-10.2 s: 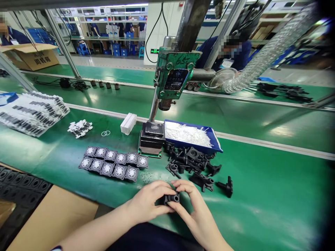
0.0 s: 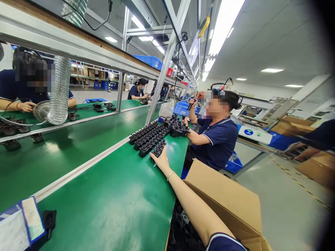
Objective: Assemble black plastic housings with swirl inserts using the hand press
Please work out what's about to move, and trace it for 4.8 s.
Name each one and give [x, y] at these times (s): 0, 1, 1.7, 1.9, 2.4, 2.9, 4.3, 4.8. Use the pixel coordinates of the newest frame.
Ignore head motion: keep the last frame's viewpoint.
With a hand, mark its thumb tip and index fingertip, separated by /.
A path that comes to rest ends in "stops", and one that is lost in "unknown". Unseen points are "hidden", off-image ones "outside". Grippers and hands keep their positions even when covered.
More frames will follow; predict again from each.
right hand: [150, 153]/[164, 144] [138, 184]/[142, 175] outside unknown

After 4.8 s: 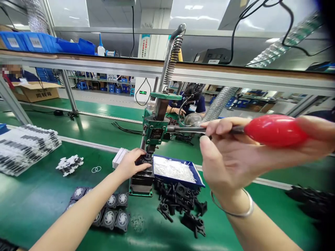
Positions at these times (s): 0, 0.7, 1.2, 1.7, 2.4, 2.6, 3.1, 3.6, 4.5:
black housing with white swirl insert: [145, 163] [143, 159] [164, 196] [266, 240] [277, 240] stops
black housing with white swirl insert: [122, 220] [122, 220] [122, 220] [123, 219] outside outside outside outside [147, 249]
black plastic cover with nozzle: [147, 158] [146, 154] [168, 192] [278, 240] [290, 238] stops
black plastic cover with nozzle: [164, 211] [164, 211] [164, 211] [164, 211] [162, 219] [168, 235] [170, 239] [157, 249] [155, 245]
hand press lever with red knob: [230, 130] [217, 129] [180, 118] stops
left hand: [150, 164]/[146, 157] [149, 161]/[145, 153] [175, 202]/[173, 187] [130, 228]/[140, 199] outside/[152, 222] outside/[152, 224] outside/[153, 225] outside/[153, 224] outside/[155, 229]
right hand: [215, 127]/[299, 105] [215, 130]/[301, 109] [175, 205]/[183, 179] [254, 225]/[274, 239] [162, 218]/[159, 217] [169, 235]/[163, 231] [170, 239]/[170, 234] outside/[160, 245] outside/[155, 244]

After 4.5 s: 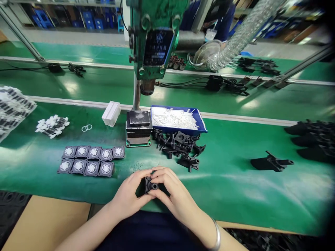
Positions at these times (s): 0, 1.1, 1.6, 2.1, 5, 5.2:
black housing with white swirl insert: [145, 186] [133, 113] [133, 115] [143, 152] hidden hidden
black plastic cover with nozzle: [152, 185] [135, 103] [136, 107] [148, 158] hidden hidden
hand press lever with red knob: [201, 14] hidden hidden outside stops
left hand: [152, 194]/[152, 174] [142, 113]/[137, 102] [143, 114]/[139, 103] [155, 147]/[150, 132] unknown

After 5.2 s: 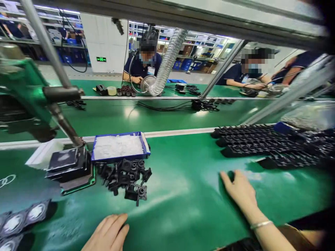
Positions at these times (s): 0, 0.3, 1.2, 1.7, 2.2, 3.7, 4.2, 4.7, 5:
black housing with white swirl insert: [38, 213] [38, 213] [76, 224] [90, 245] [80, 249] [68, 152] [64, 152] [61, 158] [62, 194]
black plastic cover with nozzle: [147, 174] [153, 174] [109, 219] [110, 217] [77, 250] [70, 145] [66, 145] [61, 151] [66, 188]
right hand: [219, 167]/[227, 168] [145, 180]/[145, 172] [104, 233]/[92, 223] [102, 223]/[107, 219] outside unknown

